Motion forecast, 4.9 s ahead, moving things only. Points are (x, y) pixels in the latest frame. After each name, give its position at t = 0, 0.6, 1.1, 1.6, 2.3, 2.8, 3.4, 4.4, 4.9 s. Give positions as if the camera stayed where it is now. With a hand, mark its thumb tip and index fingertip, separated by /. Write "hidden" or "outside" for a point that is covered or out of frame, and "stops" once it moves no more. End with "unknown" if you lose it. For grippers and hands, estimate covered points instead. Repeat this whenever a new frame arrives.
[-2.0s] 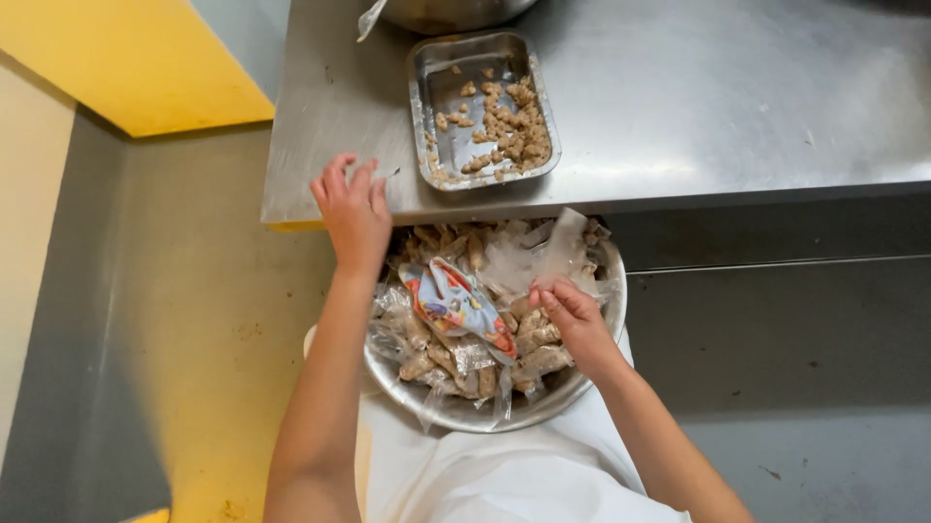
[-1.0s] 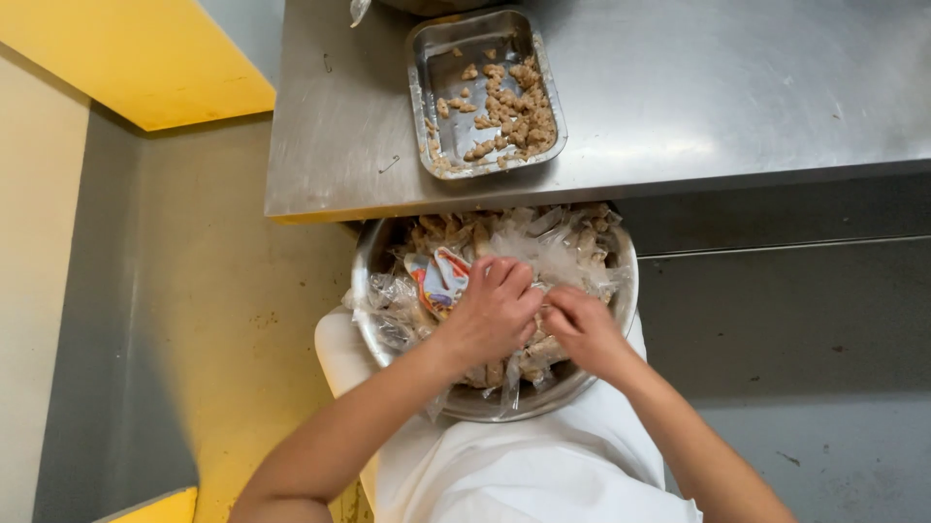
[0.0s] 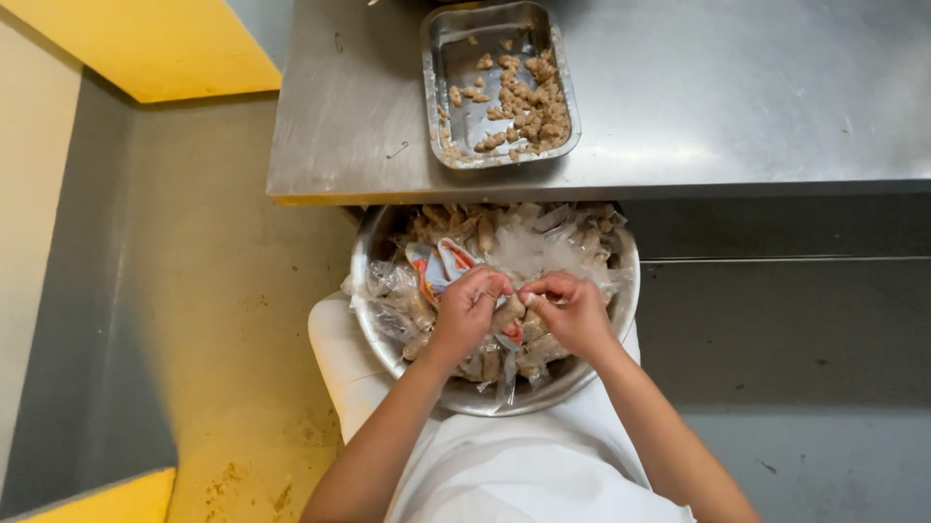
patterned cloth: (444, 269) (444, 269) (444, 269) (475, 296) (407, 275) stops
plastic-wrapped sausage: (511, 308) (518, 319) (518, 317) (510, 312) (496, 284) hidden hidden hidden hidden
plastic-wrapped sausage: hidden hidden hidden hidden hidden hidden (493, 274) (520, 288) (530, 280)
left hand: (504, 275)/(510, 293) (515, 321)/(515, 320) (508, 318)/(512, 314) (502, 314)/(500, 301) (515, 314)/(499, 259) (449, 183)/(453, 133) (496, 236)/(504, 264) (405, 196)/(407, 196) (531, 269)/(544, 268)
right hand: (520, 300)/(522, 292) (530, 314)/(533, 299) (531, 313)/(521, 310) (522, 314)/(516, 313) (518, 271)/(499, 265) (463, 258)/(458, 236) (496, 265)/(469, 260) (543, 257)/(534, 253) (536, 249)/(530, 249)

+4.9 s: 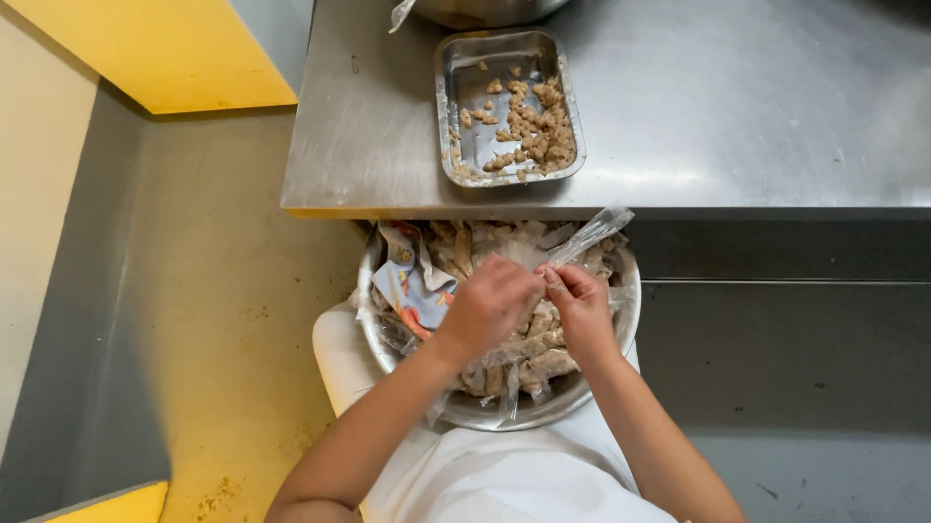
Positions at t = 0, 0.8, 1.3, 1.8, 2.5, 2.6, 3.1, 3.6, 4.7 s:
patterned cloth: (413, 286) (413, 286) (413, 286) (413, 286) (413, 286) (413, 286) (413, 286) (405, 282) (440, 285)
plastic-wrapped sausage: (535, 298) (531, 316) (609, 314) (518, 296) (515, 338) (512, 340) (511, 351) (509, 364) hidden
left hand: (537, 287)/(550, 287) (525, 328)/(522, 312) (487, 202)/(479, 160) (540, 320)/(544, 335) (508, 339)/(505, 335) (510, 341)/(507, 338) (506, 345)/(509, 341) (465, 306)/(461, 300) (500, 347)/(509, 324)
right hand: (542, 268)/(535, 268) (536, 318)/(532, 326) (622, 317)/(622, 330) (543, 281)/(538, 283) (516, 334)/(518, 329) (519, 330)/(519, 320) (513, 348)/(510, 345) (502, 337)/(495, 335) (541, 320)/(548, 299)

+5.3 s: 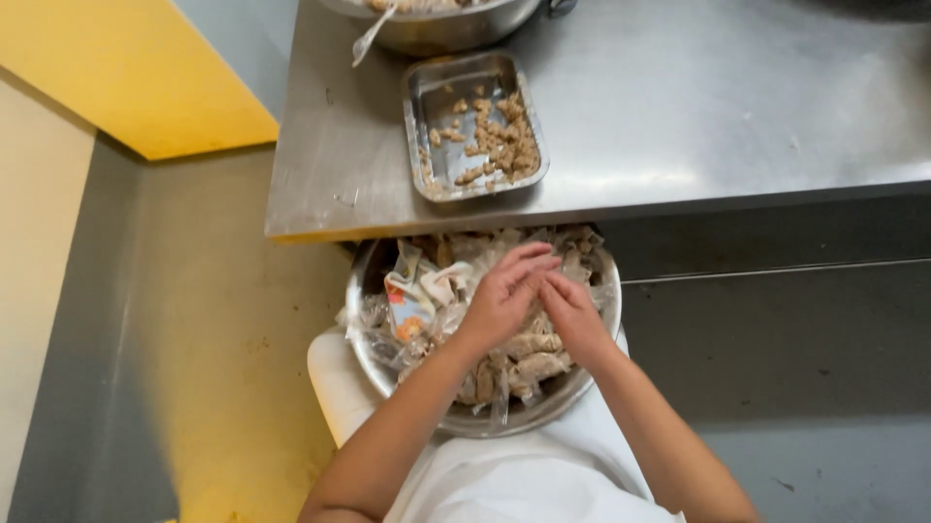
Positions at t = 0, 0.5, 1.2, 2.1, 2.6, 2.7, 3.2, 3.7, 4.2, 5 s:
plastic-wrapped sausage: (535, 296) (496, 302) (502, 310) (499, 308) (523, 322) (537, 323) (533, 325) (492, 334) stops
left hand: (544, 274)/(559, 263) (487, 259)/(493, 281) (381, 236)/(390, 234) (410, 200)/(411, 181) (522, 333)/(513, 324) (511, 313)/(505, 301) (525, 318)/(507, 275) (488, 301)/(496, 304) (494, 325)/(494, 326) (494, 329)/(497, 324)
right hand: (545, 281)/(526, 279) (513, 313)/(507, 332) (532, 290)/(524, 294) (519, 298)/(512, 313) (530, 326)/(530, 338) (551, 326)/(552, 343) (545, 316)/(546, 327) (504, 313)/(504, 309) (503, 324)/(498, 321) (497, 332)/(483, 328)

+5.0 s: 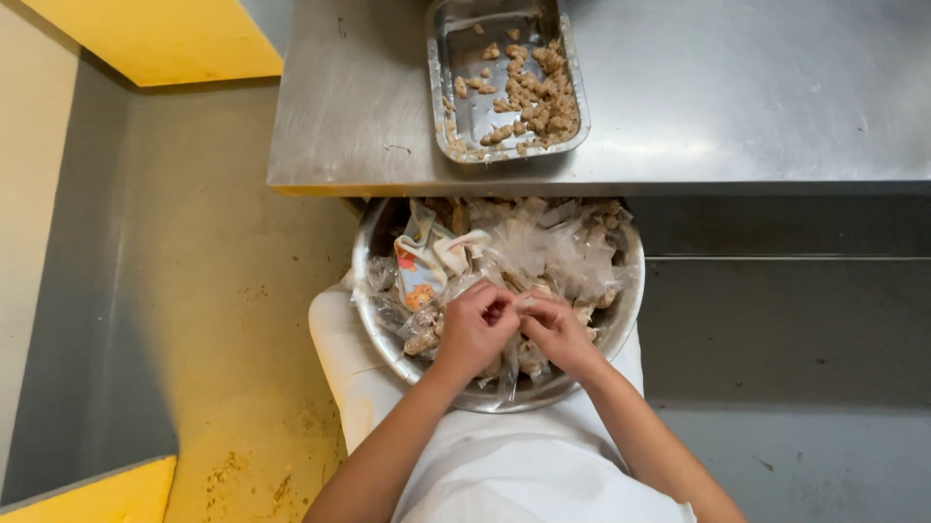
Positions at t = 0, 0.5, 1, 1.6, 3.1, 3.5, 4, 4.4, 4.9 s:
patterned cloth: (431, 261) (496, 277) (465, 278) (408, 257) stops
metal safety pin: (397, 148) (397, 148) (397, 148) (397, 148) hidden hidden (554, 293) (479, 219) (400, 142)
plastic-wrapped sausage: (515, 312) (509, 310) (497, 281) outside hidden hidden hidden hidden hidden
plastic-wrapped sausage: hidden hidden hidden hidden (539, 305) (526, 295) (541, 300) (522, 295) (534, 282)
left hand: (513, 309)/(517, 305) (520, 304)/(518, 287) (459, 268)/(451, 226) (549, 115)/(561, 47) (425, 173)/(409, 151) (434, 197)/(428, 200) (548, 296)/(549, 290) (410, 146)/(410, 145) (551, 297)/(558, 312)
right hand: (514, 311)/(499, 306) (519, 305)/(512, 310) (521, 289)/(513, 295) (603, 282)/(595, 281) (539, 305)/(537, 320) (557, 276)/(548, 275) (549, 271)/(542, 272) (536, 285)/(531, 285) (546, 265)/(543, 258)

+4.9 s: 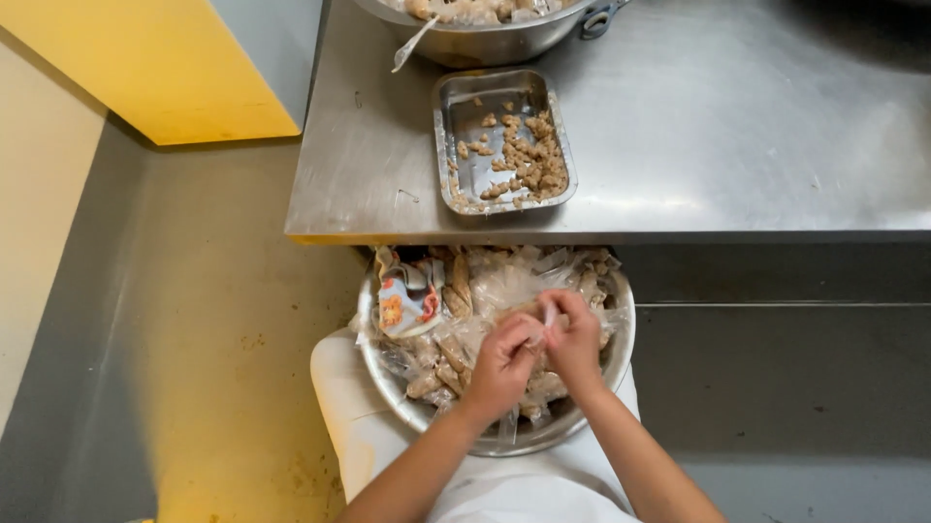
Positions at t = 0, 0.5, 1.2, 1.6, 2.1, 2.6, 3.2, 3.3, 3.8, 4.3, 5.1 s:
patterned cloth: (409, 295) (409, 295) (409, 295) (409, 295) (476, 317) (453, 311) (444, 321) stops
plastic-wrapped sausage: (532, 321) (517, 354) (507, 374) (499, 388) (495, 353) (508, 325) hidden hidden hidden hidden hidden
plastic-wrapped sausage: hidden hidden hidden hidden hidden hidden hidden (561, 316) (543, 333) (527, 346) (531, 327)
left hand: (549, 333)/(556, 348) (523, 350)/(521, 342) (505, 368)/(509, 359) (503, 348)/(505, 344) (494, 342)/(491, 335) (444, 315)/(425, 273) (524, 235)/(525, 193) (522, 340)/(528, 302) (551, 286)/(559, 307) (445, 233)/(444, 226) (516, 309)/(516, 316)
right hand: (543, 306)/(540, 300) (532, 349)/(532, 342) (511, 366)/(517, 353) (507, 360)/(499, 356) (495, 352)/(492, 350) (524, 331)/(515, 333) (545, 315)/(542, 314) (568, 313)/(562, 310) (549, 342)/(532, 346) (539, 349)/(533, 368) (548, 302)/(542, 301)

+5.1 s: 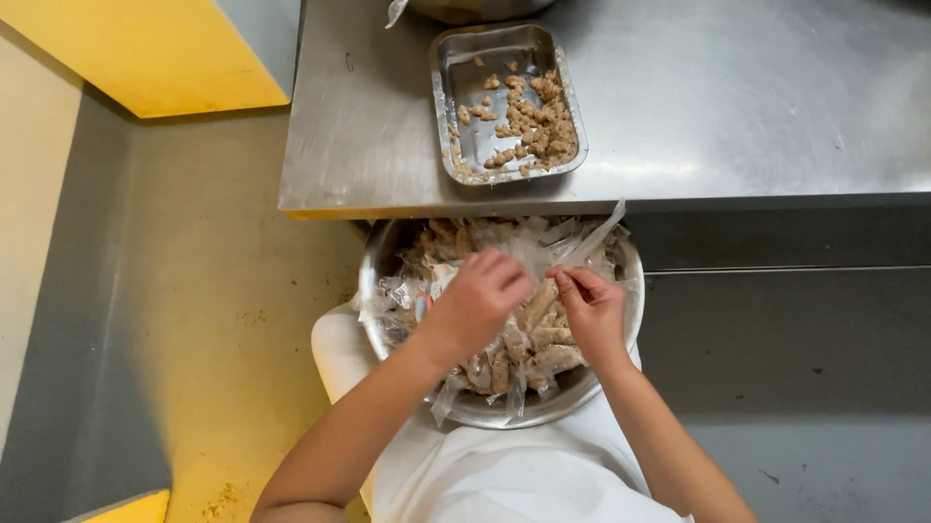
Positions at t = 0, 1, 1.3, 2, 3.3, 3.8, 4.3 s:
plastic-wrapped sausage: (540, 302) (554, 297) (544, 296) (530, 313) (522, 319) (547, 315) (530, 293)
left hand: (526, 285)/(525, 292) (402, 152)/(401, 128) (544, 293)/(543, 295) (523, 319)/(530, 302) (528, 294)/(532, 305) (401, 209)/(400, 185) (503, 269)/(527, 261)
right hand: (558, 275)/(551, 275) (567, 291)/(565, 301) (537, 298)/(530, 300) (525, 310)/(526, 321) (535, 306)/(533, 297) (565, 282)/(559, 291) (542, 272)/(537, 274)

